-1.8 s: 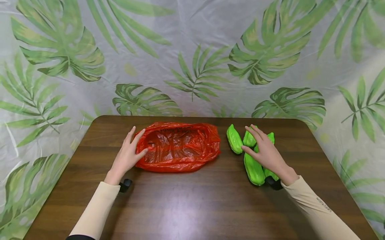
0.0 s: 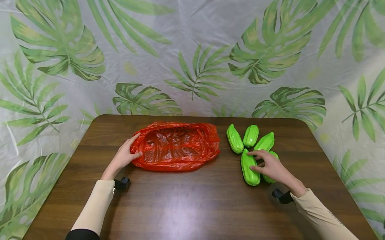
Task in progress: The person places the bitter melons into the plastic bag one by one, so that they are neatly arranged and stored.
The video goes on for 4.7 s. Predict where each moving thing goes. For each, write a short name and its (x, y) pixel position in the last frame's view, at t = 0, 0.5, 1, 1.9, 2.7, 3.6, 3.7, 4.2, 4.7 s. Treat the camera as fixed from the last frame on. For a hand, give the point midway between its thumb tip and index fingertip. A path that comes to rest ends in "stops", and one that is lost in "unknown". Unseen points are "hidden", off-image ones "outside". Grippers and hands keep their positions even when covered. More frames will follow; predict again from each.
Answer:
green bitter melon with pointed tip: (250, 169) (248, 170) (249, 167) (235, 152) (216, 144) (194, 141) (191, 141) (180, 143) (167, 146)
right hand: (249, 160) (246, 161) (246, 158) (234, 143) (216, 135) (193, 134) (191, 134) (180, 137) (168, 139)

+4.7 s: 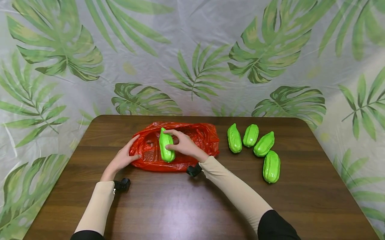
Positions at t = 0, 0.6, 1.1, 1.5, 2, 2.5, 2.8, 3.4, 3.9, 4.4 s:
green bitter melon with pointed tip: (167, 146) (158, 148) (153, 148) (150, 149) stops
right hand: (167, 139) (159, 141) (154, 141) (152, 143) (151, 144) (155, 143) (161, 141) (176, 135) (189, 131) (204, 127)

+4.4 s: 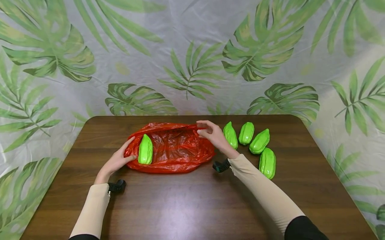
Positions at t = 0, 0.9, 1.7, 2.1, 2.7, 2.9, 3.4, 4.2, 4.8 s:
right hand: (199, 126) (221, 125) (232, 128) (230, 131) (229, 133) (228, 133) (227, 134) (230, 131) (233, 126)

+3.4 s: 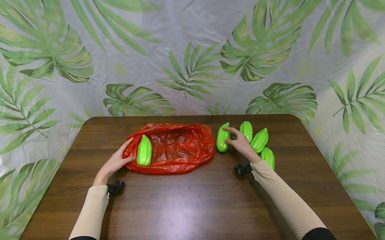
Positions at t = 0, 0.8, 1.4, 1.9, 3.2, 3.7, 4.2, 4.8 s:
green bitter melon with narrow stem: (223, 138) (226, 135) (228, 131) (227, 128) (205, 128) (197, 131) (188, 135) (176, 140)
right hand: (226, 133) (229, 131) (232, 126) (231, 123) (209, 124) (201, 126) (191, 130) (180, 135)

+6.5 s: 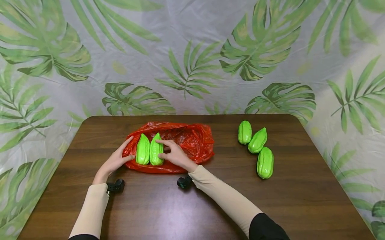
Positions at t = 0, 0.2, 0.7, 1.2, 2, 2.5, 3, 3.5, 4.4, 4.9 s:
right hand: (160, 147) (160, 147) (165, 144) (175, 140) (192, 131) (202, 127) (213, 125) (223, 123) (241, 122) (245, 124)

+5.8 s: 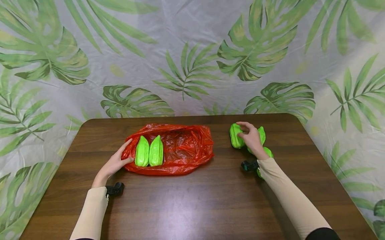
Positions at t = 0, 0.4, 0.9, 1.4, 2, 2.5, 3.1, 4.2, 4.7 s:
short green bitter melon: (237, 136) (234, 136) (231, 135) (230, 135) (231, 134) (229, 131) (221, 131) (203, 134) (195, 136)
right hand: (239, 128) (237, 130) (232, 130) (232, 130) (233, 128) (232, 125) (223, 125) (206, 128) (197, 131)

